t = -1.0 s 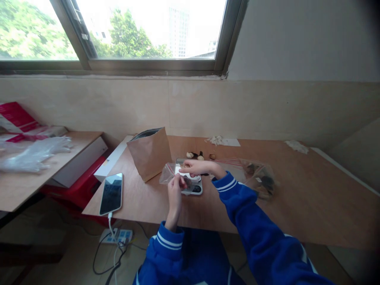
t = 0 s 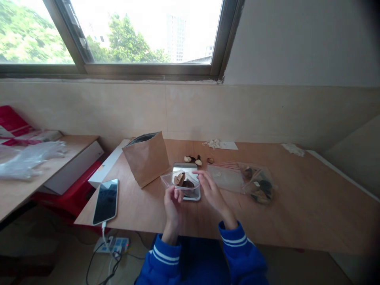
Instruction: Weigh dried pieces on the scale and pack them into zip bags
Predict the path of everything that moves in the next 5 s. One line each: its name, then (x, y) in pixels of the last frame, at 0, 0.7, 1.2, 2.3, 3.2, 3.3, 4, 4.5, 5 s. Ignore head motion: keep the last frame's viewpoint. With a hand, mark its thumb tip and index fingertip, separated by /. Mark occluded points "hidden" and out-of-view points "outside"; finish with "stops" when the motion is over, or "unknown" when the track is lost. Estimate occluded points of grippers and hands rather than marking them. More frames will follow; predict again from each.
clear zip bag with red seal: (181, 183) (195, 182) (193, 177) (189, 172) (191, 173) (191, 174) (190, 173) (189, 173) (186, 176)
dark dried peel piece: (186, 184) (202, 183) (200, 180) (195, 176) (198, 176) (197, 176) (195, 177) hidden hidden
left hand: (175, 185)/(174, 198) (174, 181)/(176, 184) (182, 168)/(186, 169) (175, 161)/(177, 165) (176, 163)/(176, 167) (176, 163)/(175, 167) (175, 163)/(175, 164) (182, 166)/(182, 166) (182, 169)/(183, 168)
right hand: (201, 174)/(194, 173) (207, 175)/(203, 171) (202, 164)/(200, 166) (204, 163)/(200, 166) (208, 164)/(204, 169) (207, 164)/(202, 167) (207, 165)/(205, 168) (197, 166)/(197, 158) (187, 166)/(186, 171)

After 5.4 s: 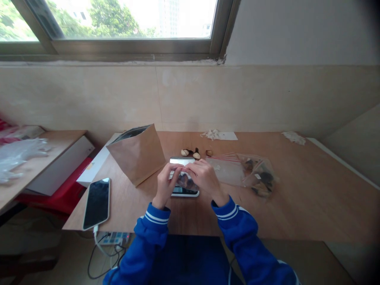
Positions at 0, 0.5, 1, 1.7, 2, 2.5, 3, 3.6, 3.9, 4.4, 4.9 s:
clear zip bag with red seal: (185, 179) (183, 180) (183, 178) (183, 179) (183, 180) (182, 183) (183, 181) (233, 182) (270, 188) (276, 190) (271, 184)
dark dried peel piece: hidden hidden hidden hidden hidden hidden (187, 181) (240, 184) (279, 189) hidden hidden
left hand: (179, 170)/(181, 169) (173, 171)/(176, 171) (178, 170)/(179, 171) (173, 171)/(175, 170) (178, 172)/(179, 171) (174, 172)/(174, 172) (166, 169)/(171, 171) (169, 173)/(184, 176) (155, 174)/(168, 184) (151, 181)/(161, 189) (152, 180)/(161, 190)
right hand: (184, 168)/(185, 173) (185, 171)/(181, 174) (186, 170)/(184, 171) (188, 167)/(187, 172) (187, 168)/(187, 173) (190, 171)/(189, 175) (199, 171)/(198, 175) (251, 167)/(247, 170) (283, 171)/(278, 173) (251, 185)/(252, 175) (255, 165)/(261, 160)

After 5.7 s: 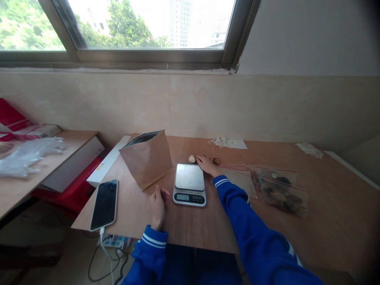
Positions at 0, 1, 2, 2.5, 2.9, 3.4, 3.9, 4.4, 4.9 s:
flat brown dried peel piece: hidden (187, 172) (184, 180) stops
pale cupped dried peel piece: (192, 159) (192, 159) (192, 159) (192, 159) (191, 160) (189, 160) (183, 167) (185, 171) (185, 171)
curled brown dried peel piece: (216, 162) (216, 162) (198, 158) (192, 169) stops
right hand: (196, 158)/(193, 156) (184, 173)/(184, 172) (202, 162)/(198, 159) (189, 176)/(183, 169) (190, 157)/(187, 158) (186, 160)/(185, 159) (179, 168)/(180, 167) (210, 168)/(218, 176) (232, 197)/(238, 210)

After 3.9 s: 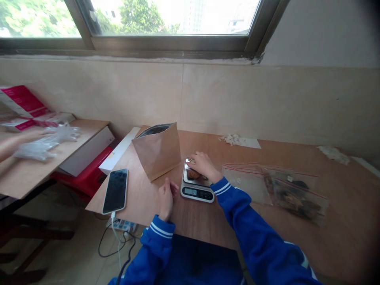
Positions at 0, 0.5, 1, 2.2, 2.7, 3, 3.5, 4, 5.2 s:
clear zip bag with red seal: (249, 187) (249, 187) (249, 187) (249, 187) (253, 195) (256, 200) hidden (223, 210) (166, 184)
left hand: (168, 178)/(177, 189) (167, 178)/(177, 190) (169, 178)/(178, 190) (168, 178)/(177, 189) (171, 182)/(178, 193) (175, 183)/(179, 188) (207, 192)/(208, 196) (197, 190)/(191, 194) (160, 178)/(159, 186)
right hand: (187, 162)/(189, 162) (221, 165)/(229, 174) (242, 196)/(247, 210) (232, 193)/(235, 190) (229, 196)/(231, 195) (253, 186)/(251, 187) (247, 178)/(246, 179) (211, 184)/(212, 179) (206, 174)/(204, 167)

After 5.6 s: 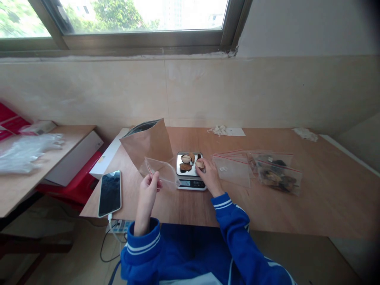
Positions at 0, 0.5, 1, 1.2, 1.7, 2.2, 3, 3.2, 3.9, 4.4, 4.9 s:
clear zip bag with red seal: (159, 174) (168, 174) (165, 175) (165, 177) (168, 177) (170, 178) (170, 177) (171, 178) (171, 179) (175, 182) (170, 179)
flat brown dried peel piece: (185, 168) (184, 167) (184, 167) (184, 166) (183, 169) (165, 176) (164, 174) (165, 175) hidden hidden hidden
pale dried peel piece with dark tip: (199, 164) (175, 173) (171, 179) (170, 183) (172, 184) (173, 184) (173, 182) hidden hidden hidden hidden
pale cupped dried peel piece: (186, 158) (186, 158) (186, 158) (186, 158) (186, 158) (186, 158) (190, 154) (179, 167) (169, 177) stops
curled brown dried peel piece: (192, 157) (192, 157) (192, 157) (192, 157) (192, 157) (192, 157) hidden hidden (195, 161) (174, 162) hidden
left hand: (161, 171)/(159, 182) (163, 170)/(163, 182) (161, 172)/(160, 183) (161, 173)/(161, 184) (164, 172)/(165, 184) (167, 174)/(166, 185) (167, 174)/(166, 185) (168, 174)/(167, 185) (165, 175)/(163, 187) (169, 176)/(167, 187) (159, 175)/(155, 187)
right hand: (197, 166)/(196, 162) (180, 166)/(178, 165) (185, 171)/(181, 164) (185, 170)/(182, 163) (181, 165)/(181, 171) (192, 155)/(190, 151) (186, 155)/(188, 149) (178, 158)/(176, 161) (194, 163)/(192, 158) (170, 167)/(167, 160) (180, 185)/(183, 163)

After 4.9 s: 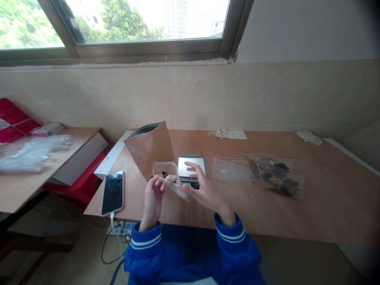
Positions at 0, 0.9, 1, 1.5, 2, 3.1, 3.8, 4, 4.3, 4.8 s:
clear zip bag with red seal: (170, 179) (201, 190) (200, 190) (206, 191) (208, 193) (198, 190) (196, 186) (194, 184) (194, 182) (194, 179)
left hand: (160, 175)/(156, 187) (180, 176)/(181, 177) (180, 175)/(179, 179) (185, 179)/(184, 180) (186, 181)/(185, 182) (189, 184)/(196, 181) (185, 178)/(186, 176) (183, 174)/(185, 174) (182, 172)/(184, 172) (184, 172)/(185, 169)
right hand: (180, 185)/(183, 163) (223, 177)/(210, 179) (222, 178)/(213, 180) (231, 177)/(223, 180) (234, 180)/(227, 184) (198, 182)/(198, 185) (197, 175)/(197, 182) (196, 175)/(195, 178) (205, 170)/(198, 176) (201, 169)/(198, 173)

